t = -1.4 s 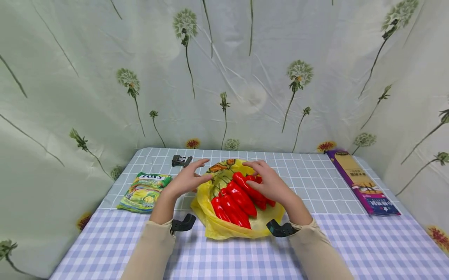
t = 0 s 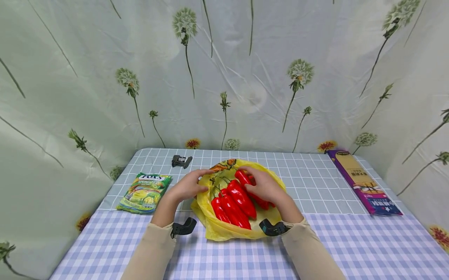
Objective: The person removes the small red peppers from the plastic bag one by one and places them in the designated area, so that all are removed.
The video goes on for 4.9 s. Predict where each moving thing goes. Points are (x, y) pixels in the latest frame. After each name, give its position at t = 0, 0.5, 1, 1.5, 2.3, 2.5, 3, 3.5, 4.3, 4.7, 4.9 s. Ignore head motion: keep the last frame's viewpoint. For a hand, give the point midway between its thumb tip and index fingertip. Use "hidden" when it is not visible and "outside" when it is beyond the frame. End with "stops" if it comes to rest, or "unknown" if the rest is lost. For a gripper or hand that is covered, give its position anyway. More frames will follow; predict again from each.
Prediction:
small red pepper: (246, 181) (247, 176) (256, 168) (275, 162) (290, 170) (294, 172) (292, 173) (287, 172) stops
right hand: (239, 178) (241, 171) (254, 160) (275, 152) (291, 161) (294, 164) (291, 169) (284, 171) (283, 158) (264, 160) (249, 171)

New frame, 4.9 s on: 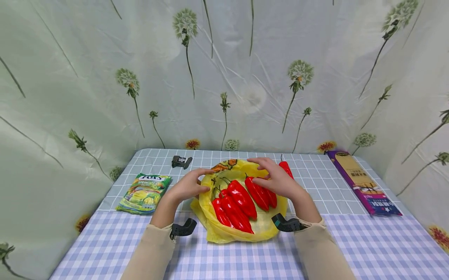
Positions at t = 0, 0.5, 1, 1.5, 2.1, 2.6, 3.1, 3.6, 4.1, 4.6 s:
small red pepper: (242, 199) (242, 199) (240, 197) (240, 197) (240, 190) (256, 168) (278, 156) (293, 157) (298, 166) (298, 171)
right hand: (249, 172) (235, 192) (235, 197) (238, 198) (240, 191) (256, 167) (280, 153) (295, 155) (301, 165) (301, 172)

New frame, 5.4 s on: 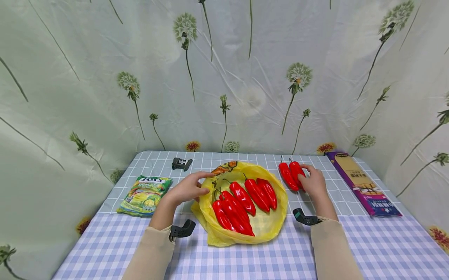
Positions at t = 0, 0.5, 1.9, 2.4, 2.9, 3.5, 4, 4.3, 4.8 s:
small red pepper: (236, 215) (236, 215) (236, 215) (236, 215) (235, 212) (236, 213) (238, 208) (238, 204) (242, 191)
right hand: (300, 172) (291, 161) (239, 185) (229, 198) (227, 207) (226, 211) (226, 206) (227, 201) (234, 185)

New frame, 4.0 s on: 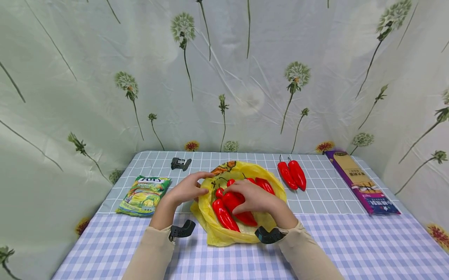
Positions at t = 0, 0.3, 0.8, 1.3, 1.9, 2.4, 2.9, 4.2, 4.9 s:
small red pepper: (237, 207) (237, 203) (241, 190) (248, 179) (266, 160) (279, 155) (295, 154) (313, 169) (308, 172)
right hand: (226, 206) (227, 200) (233, 185) (244, 175) (264, 160) (277, 154) (296, 154) (316, 171) (313, 172)

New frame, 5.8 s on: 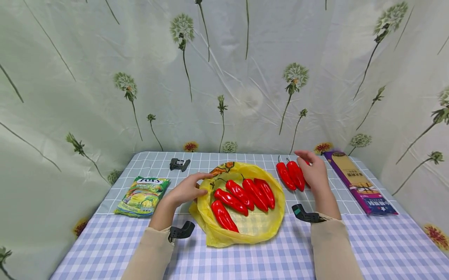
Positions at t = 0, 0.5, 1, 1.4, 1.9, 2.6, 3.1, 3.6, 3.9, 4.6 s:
small red pepper: (255, 195) (255, 195) (255, 195) (255, 195) (254, 196) (254, 198) (254, 197) (254, 198) (254, 195) (255, 181)
right hand: (297, 155) (279, 158) (257, 178) (253, 184) (251, 189) (248, 193) (247, 193) (246, 193) (245, 189) (251, 175)

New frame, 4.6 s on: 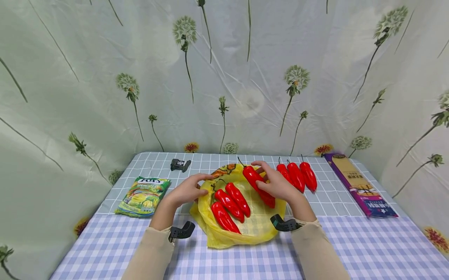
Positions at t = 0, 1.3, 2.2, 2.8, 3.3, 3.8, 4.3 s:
small red pepper: (256, 182) (282, 162) (300, 159) (319, 165) (320, 172) (317, 173) (316, 172)
right hand: (251, 176) (284, 159) (303, 160) (321, 166) (323, 176) (321, 178) (319, 176)

